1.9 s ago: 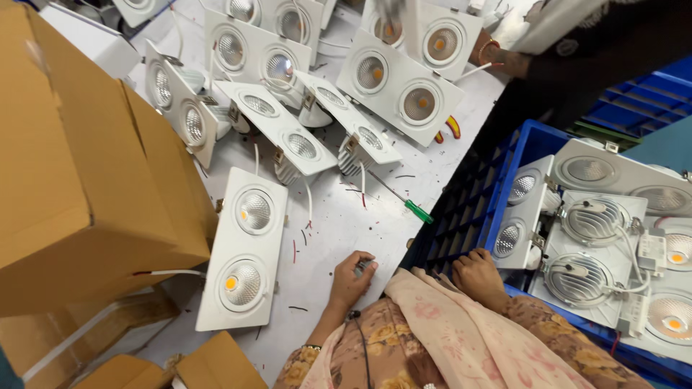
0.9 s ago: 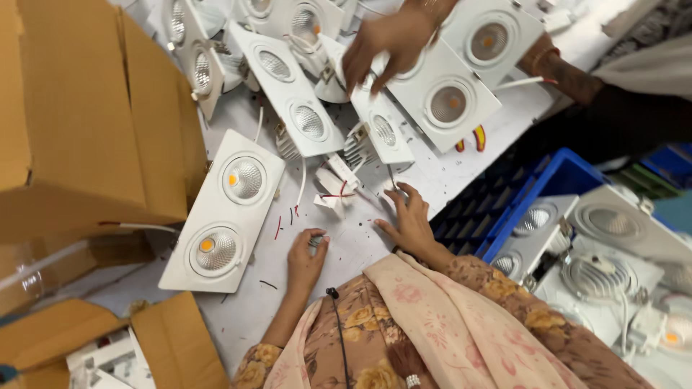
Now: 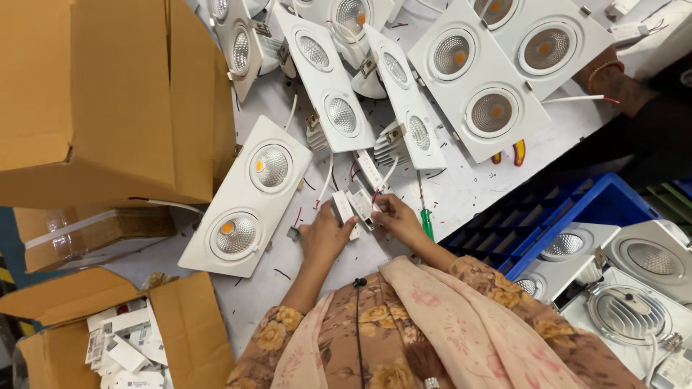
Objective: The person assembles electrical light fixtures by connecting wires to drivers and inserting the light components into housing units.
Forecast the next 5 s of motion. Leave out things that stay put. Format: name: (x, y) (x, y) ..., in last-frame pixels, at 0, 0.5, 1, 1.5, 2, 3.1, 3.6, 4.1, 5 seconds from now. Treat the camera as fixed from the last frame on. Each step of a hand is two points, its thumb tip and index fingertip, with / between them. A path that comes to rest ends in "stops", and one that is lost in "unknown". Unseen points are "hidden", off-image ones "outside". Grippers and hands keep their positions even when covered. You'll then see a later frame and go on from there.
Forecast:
white twin downlight fixture: (247, 197) (247, 197) (247, 197) (247, 197) (247, 197) (247, 197) (247, 197) (262, 199) (259, 202)
white LED driver: (369, 171) (369, 171) (369, 171) (369, 171) (369, 171) (395, 193) (379, 242) (370, 241) (344, 256)
white LED driver: (345, 213) (343, 215) (343, 226) (359, 211) (369, 213) hidden (384, 204) (384, 204) hidden
white LED driver: (362, 207) (367, 209) (389, 228) (380, 229) (377, 230) (378, 228) (378, 220) (378, 220) hidden
left hand: (356, 220)/(330, 204) (353, 211)/(342, 200) (344, 212)/(359, 205) (356, 212)/(358, 199) (380, 249)/(357, 203) (376, 245)/(370, 204) (359, 243)/(354, 214) (274, 223)/(265, 212) (232, 235)/(224, 223)
right hand: (374, 214)/(375, 202) (369, 225)/(371, 209) (389, 248)/(389, 234) (388, 254)/(399, 224) (390, 241)/(382, 210) (417, 203)/(420, 200) (410, 238)/(412, 230) (408, 243)/(408, 229) (376, 245)/(375, 238)

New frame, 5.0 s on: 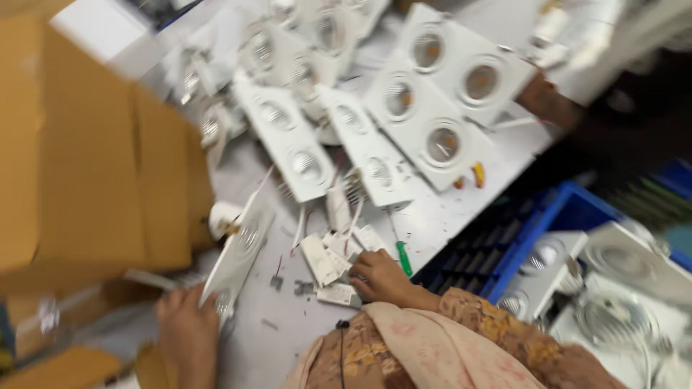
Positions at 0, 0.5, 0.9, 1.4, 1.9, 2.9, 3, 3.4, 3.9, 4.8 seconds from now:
white twin downlight fixture: (236, 259) (235, 278) (221, 275) (240, 272) (248, 262) (245, 278) (246, 279) (241, 281) (239, 284) (221, 302)
left hand: (212, 298)/(203, 287) (225, 316)/(224, 301) (211, 328)/(202, 320) (173, 322)/(172, 314) (219, 342)/(262, 320) (245, 366)/(252, 356) (272, 365)/(271, 349) (232, 290)/(192, 270) (226, 288)/(197, 251) (227, 270)/(224, 254)
right hand: (353, 283)/(351, 275) (317, 293)/(315, 289) (310, 289)/(307, 280) (291, 264)/(285, 269) (264, 255)/(262, 256) (265, 277)/(262, 272) (267, 280)/(264, 274) (270, 272)/(269, 270) (268, 275)/(273, 272) (314, 270)/(288, 269)

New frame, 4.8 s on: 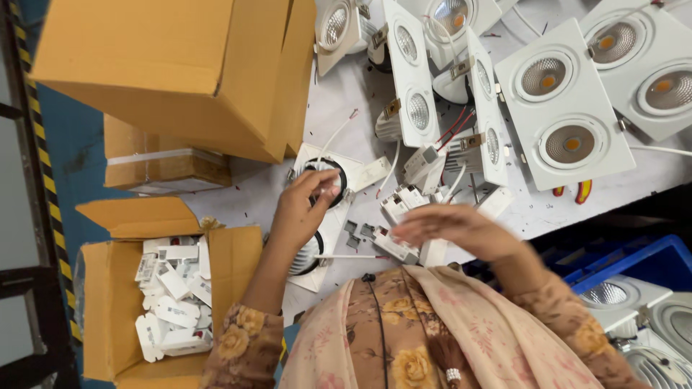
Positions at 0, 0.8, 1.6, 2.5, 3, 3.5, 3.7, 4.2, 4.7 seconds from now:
left hand: (337, 192)/(336, 174) (349, 178)/(310, 155) (345, 183)/(332, 157) (345, 177)/(316, 159) (343, 193)/(323, 167) (346, 193)/(310, 172) (338, 205)/(303, 179) (325, 188)/(322, 171) (339, 182)/(314, 159)
right hand: (445, 232)/(407, 217) (360, 203)/(362, 193) (350, 197)/(357, 201) (351, 199)/(362, 204) (351, 205)/(365, 207) (356, 202)/(364, 204) stops

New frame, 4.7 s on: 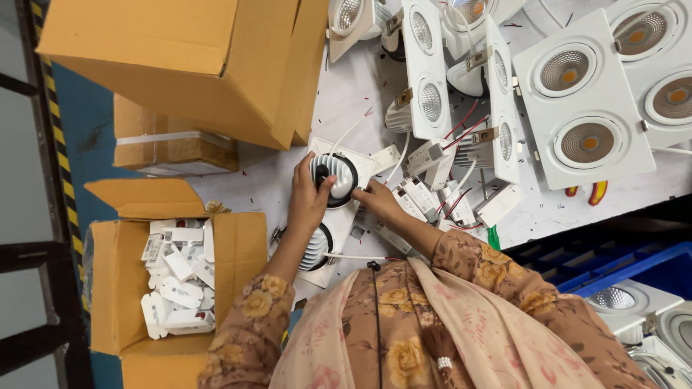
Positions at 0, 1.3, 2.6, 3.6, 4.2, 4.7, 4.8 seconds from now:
left hand: (335, 176)/(311, 152) (336, 194)/(316, 155) (389, 259)/(387, 253) (387, 251)/(386, 245) (381, 242)/(382, 242) (380, 248)/(378, 245) (381, 252)/(377, 249)
right hand: (354, 195)/(362, 195) (353, 196)/(357, 196) (404, 262)/(404, 248) (399, 251)/(399, 248) (401, 255)/(400, 242) (392, 245)/(395, 247) (397, 242)/(395, 248)

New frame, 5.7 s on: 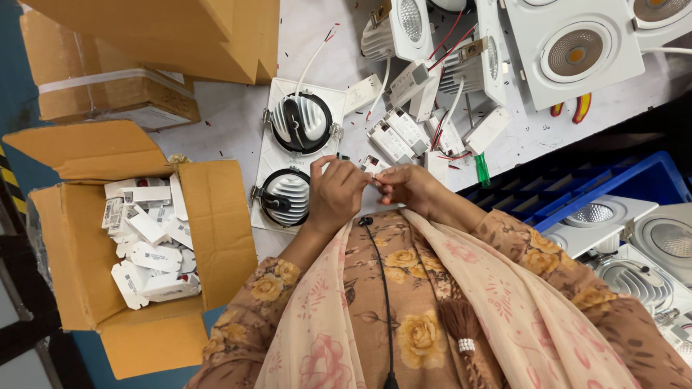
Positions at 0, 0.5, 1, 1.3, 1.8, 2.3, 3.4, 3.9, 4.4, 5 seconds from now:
right hand: (380, 177)/(380, 181) (379, 177)/(377, 168) (386, 180)/(384, 192) (387, 173)/(389, 166) (400, 168)/(400, 164) (379, 178)/(381, 173) (377, 179)/(380, 175) (391, 176)/(391, 171) (372, 177)/(376, 173) (394, 168)/(392, 188)

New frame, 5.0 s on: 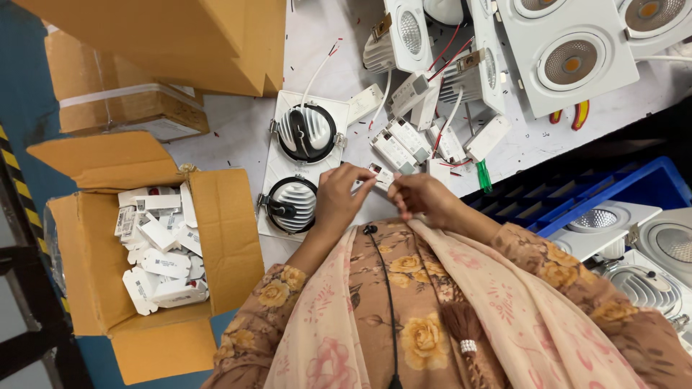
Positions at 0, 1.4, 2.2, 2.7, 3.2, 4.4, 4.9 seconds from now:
green-handled screwdriver: (481, 166) (481, 166) (486, 159) (558, 147) (522, 147) (445, 189) (420, 181)
left hand: (373, 182)/(370, 178) (364, 174)/(362, 169) (367, 169)/(362, 168) (367, 171)/(360, 169) (361, 192)/(358, 192) (358, 177)/(357, 179) (362, 179)/(362, 180)
right hand: (397, 176)/(396, 195) (390, 193)/(376, 172) (503, 181)/(507, 171) (595, 162)/(608, 156) (539, 144)/(552, 141) (396, 193)/(394, 174) (386, 188)/(377, 175)

